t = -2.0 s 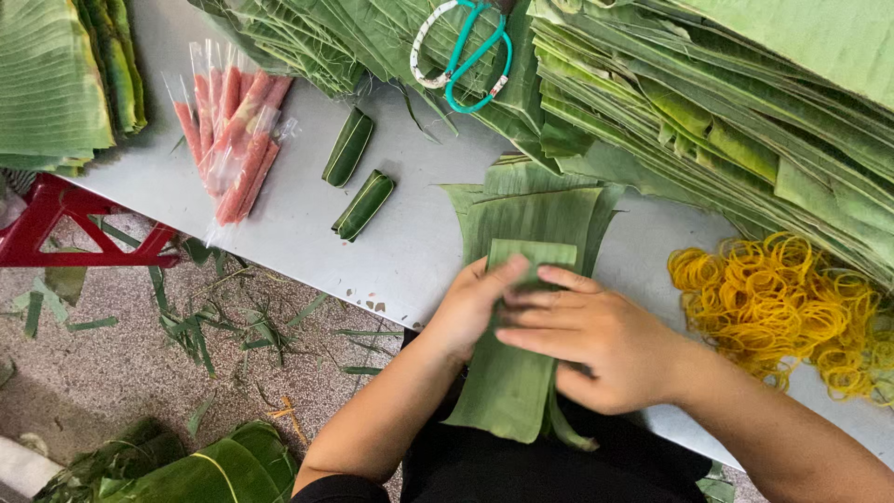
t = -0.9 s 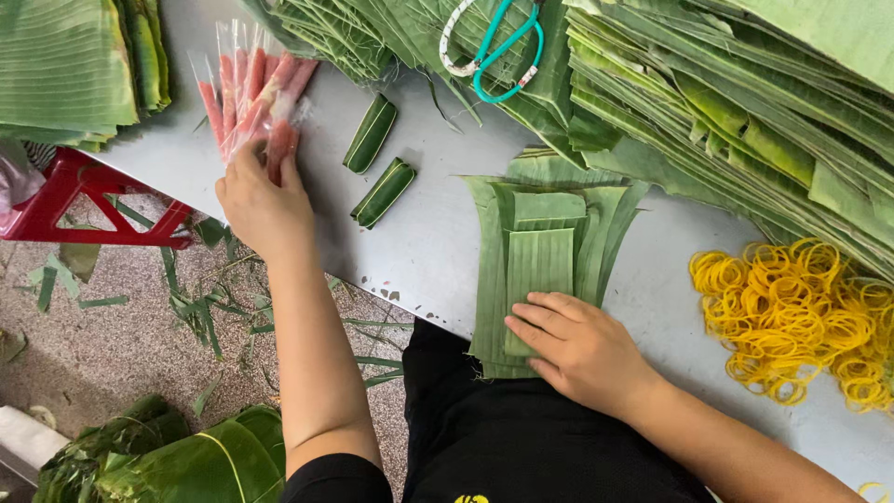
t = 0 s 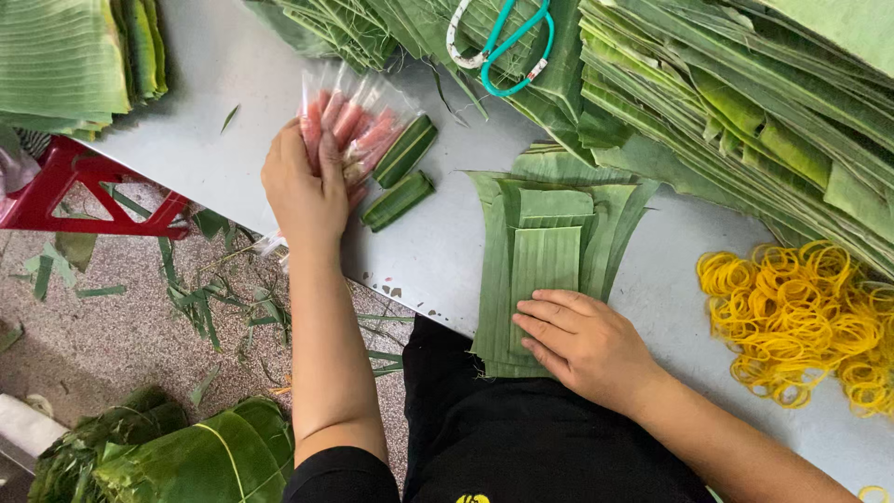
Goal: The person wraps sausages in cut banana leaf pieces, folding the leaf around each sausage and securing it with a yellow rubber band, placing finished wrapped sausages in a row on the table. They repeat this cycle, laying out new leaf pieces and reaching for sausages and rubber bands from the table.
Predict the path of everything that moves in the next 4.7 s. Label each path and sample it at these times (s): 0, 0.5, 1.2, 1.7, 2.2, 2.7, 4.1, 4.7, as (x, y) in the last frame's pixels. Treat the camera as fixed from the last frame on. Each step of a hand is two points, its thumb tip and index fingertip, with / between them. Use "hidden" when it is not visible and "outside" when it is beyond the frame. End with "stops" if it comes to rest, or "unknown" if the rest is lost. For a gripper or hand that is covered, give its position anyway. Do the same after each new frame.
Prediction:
banana leaf wrapper pieces: (546, 272) (546, 272) (546, 272) (546, 272) (546, 272) (546, 272) (543, 276) (539, 297)
bunch of plastic-wrapped sausages: (346, 147) (329, 159) stops
left hand: (323, 125)/(303, 112) (504, 303)/(519, 286) (499, 304)/(510, 276) (513, 304)/(525, 294) (483, 289)/(504, 282) (486, 312)/(470, 312) (492, 372)/(502, 354) (498, 364)/(509, 347)
right hand: (529, 345)/(519, 319) (567, 338)/(533, 313) (593, 313)/(568, 302) (566, 330)/(558, 304) (550, 328)/(551, 335) (554, 326)/(575, 333) (554, 318)/(537, 285) (542, 377)/(539, 314)

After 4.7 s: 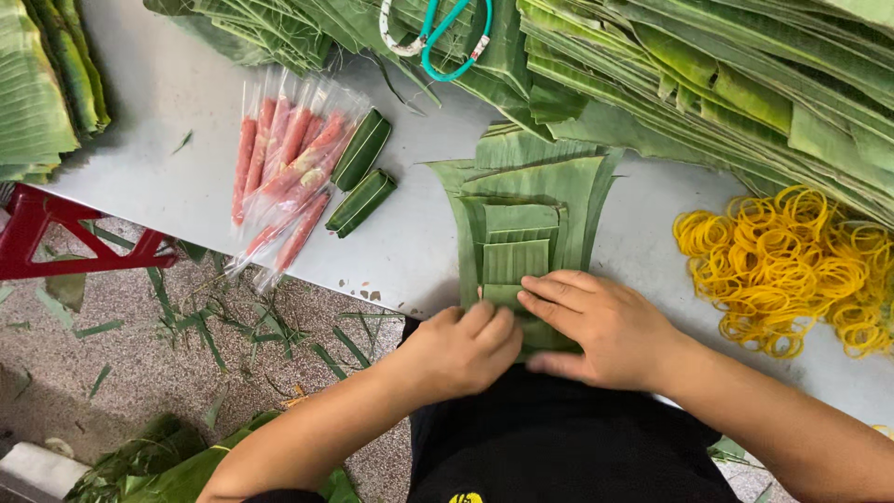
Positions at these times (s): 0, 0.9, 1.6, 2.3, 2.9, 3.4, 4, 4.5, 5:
banana leaf wrapper pieces: (517, 282) (520, 261) (513, 216) (535, 281) (532, 271) (539, 283) (559, 299) (573, 310) (591, 344)
left hand: (493, 351)/(502, 333) (510, 275)/(505, 258) (510, 239)/(503, 199) (536, 280)/(538, 235) (554, 297)/(532, 211) (537, 318)/(540, 239) (527, 317)/(597, 321) (557, 344)/(572, 264) (585, 372)/(574, 283)
right hand: (538, 358)/(527, 296) (537, 281)/(538, 255) (538, 243)/(525, 209) (566, 259)/(543, 221) (537, 328)/(525, 250) (553, 316)/(535, 264) (543, 342)/(547, 314) (571, 279)/(555, 271) (584, 299)/(569, 288)

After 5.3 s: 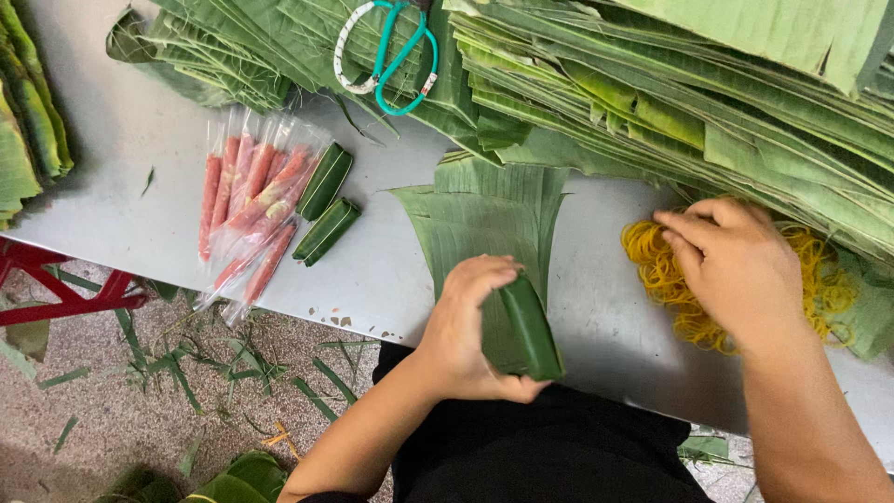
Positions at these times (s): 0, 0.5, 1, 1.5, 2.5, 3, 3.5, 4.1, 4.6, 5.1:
banana leaf wrapper pieces: (531, 327) (531, 335) (465, 262) (414, 260) (523, 365) (367, 229) (351, 239) stops
yellow rubber band: hidden (561, 284) (500, 308) (486, 296) (551, 360) hidden hidden hidden hidden hidden
large banana leaf piece: (740, 31) (740, 31) (740, 31) (740, 31) (740, 31) (740, 31) (485, 138) (494, 117) (441, 166) (307, 209)
left hand: (543, 372)/(509, 276) (529, 402)/(526, 263) (506, 315)/(437, 207) (450, 288)/(406, 211) (521, 430)/(541, 298) (386, 287)/(387, 228) (415, 185)/(455, 166) (363, 217)/(383, 216) (432, 215)/(466, 196) (265, 212)/(270, 183)
right hand: (660, 234)/(656, 218) (582, 298)/(582, 280) (535, 353)/(534, 350) (612, 355)/(540, 371) (573, 306)/(539, 306) (691, 93)/(686, 87) (589, 286)/(574, 260) (624, 188)/(638, 174) (560, 224)/(573, 212) (619, 154)/(627, 146)

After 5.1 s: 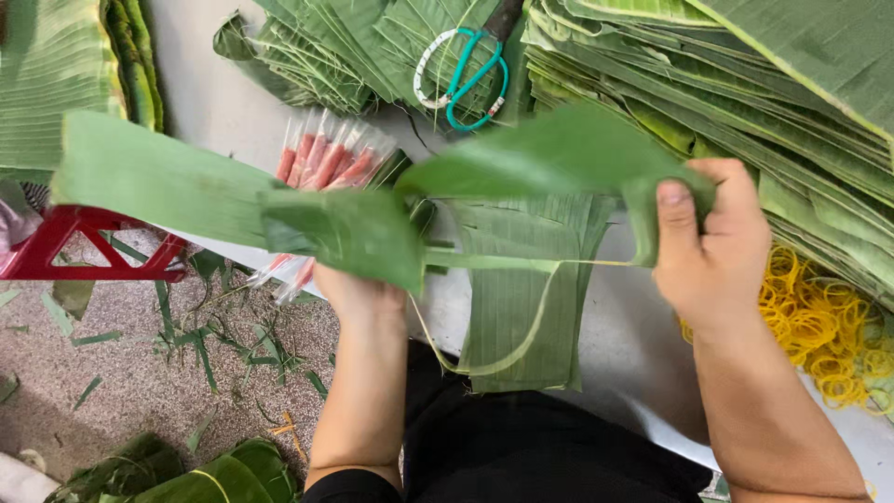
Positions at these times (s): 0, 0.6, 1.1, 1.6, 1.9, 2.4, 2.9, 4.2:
large banana leaf piece: (377, 203) (437, 188) (337, 227) (46, 421) (163, 338) (425, 219) (474, 238) (554, 322)
narrow banana leaf offcut: hidden hidden hidden hidden hidden (891, 96) outside hidden
thin banana leaf edge strip: (510, 263) (528, 331) (524, 330) (516, 224) hidden hidden hidden hidden
left hand: (320, 205)/(328, 179) (453, 236)/(476, 212) (377, 235)/(401, 219) outside (314, 343)/(301, 343) (456, 273)/(468, 257) (499, 282)/(498, 245) (516, 375)/(510, 330)
right hand: (665, 192)/(674, 186) (552, 277)/(552, 262) (569, 335)/(552, 342) (494, 405)/(470, 394) (422, 367)/(419, 306) (803, 94)/(828, 78) (788, 197)/(828, 131) (612, 301)/(599, 283)

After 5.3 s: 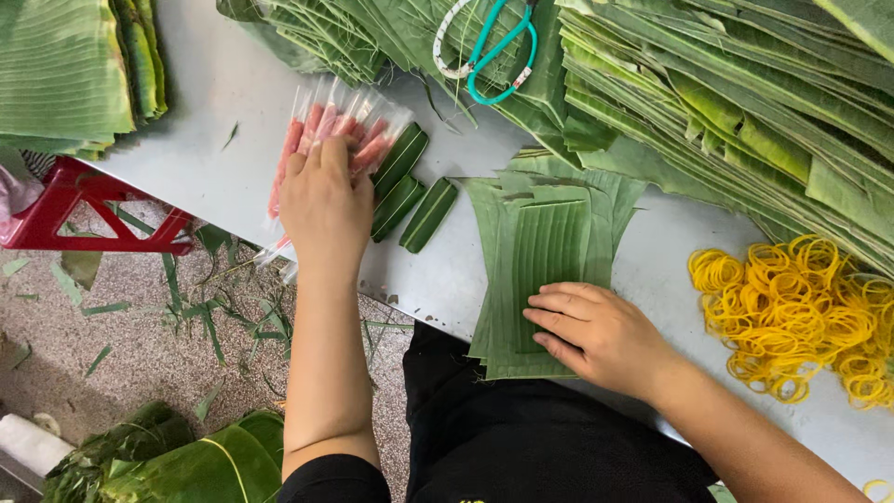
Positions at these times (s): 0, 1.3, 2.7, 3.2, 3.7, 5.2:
large banana leaf piece: (545, 272) (543, 276) (536, 243) (538, 285) (540, 291) (536, 223)
left hand: (357, 158)/(348, 137) (526, 316)/(510, 305) (522, 265)/(524, 246) (522, 362)/(534, 336) (527, 326)/(539, 307) (529, 253)/(533, 205)
right hand: (540, 343)/(531, 316) (558, 322)/(565, 311) (564, 281)/(546, 250) (563, 319)/(549, 287) (563, 339)/(552, 295) (553, 251)/(548, 211)

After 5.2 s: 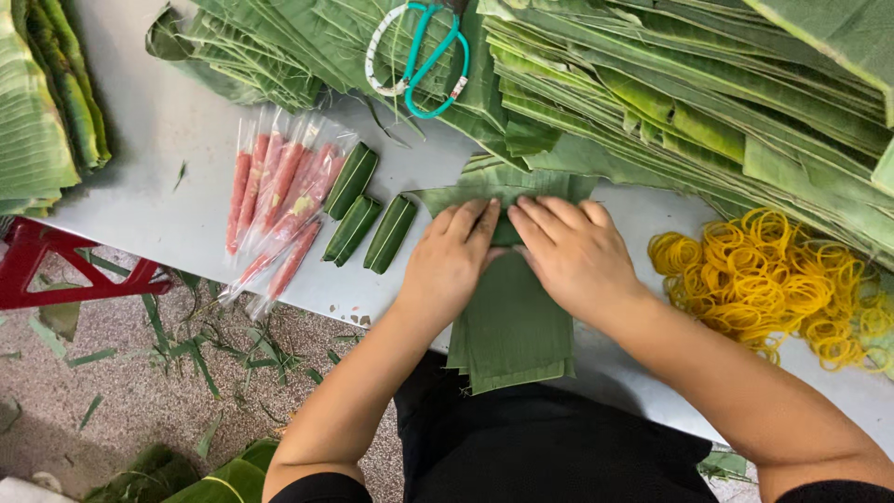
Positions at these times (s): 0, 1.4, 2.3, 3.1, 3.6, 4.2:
large banana leaf piece: (504, 224) (523, 310) (539, 343) (564, 351) (554, 336) (535, 324)
yellow rubber band: hidden hidden hidden hidden (697, 256) (579, 303)
left hand: (502, 254)/(498, 206) (510, 361)/(504, 251) (518, 349)/(556, 308) (567, 388)/(555, 297) (559, 388)/(550, 279) (514, 388)/(560, 275)
right hand: (524, 250)/(514, 211) (534, 363)/(513, 284) (525, 372)/(518, 337) (592, 296)/(569, 291) (707, 262)/(705, 248) (595, 320)/(595, 313)

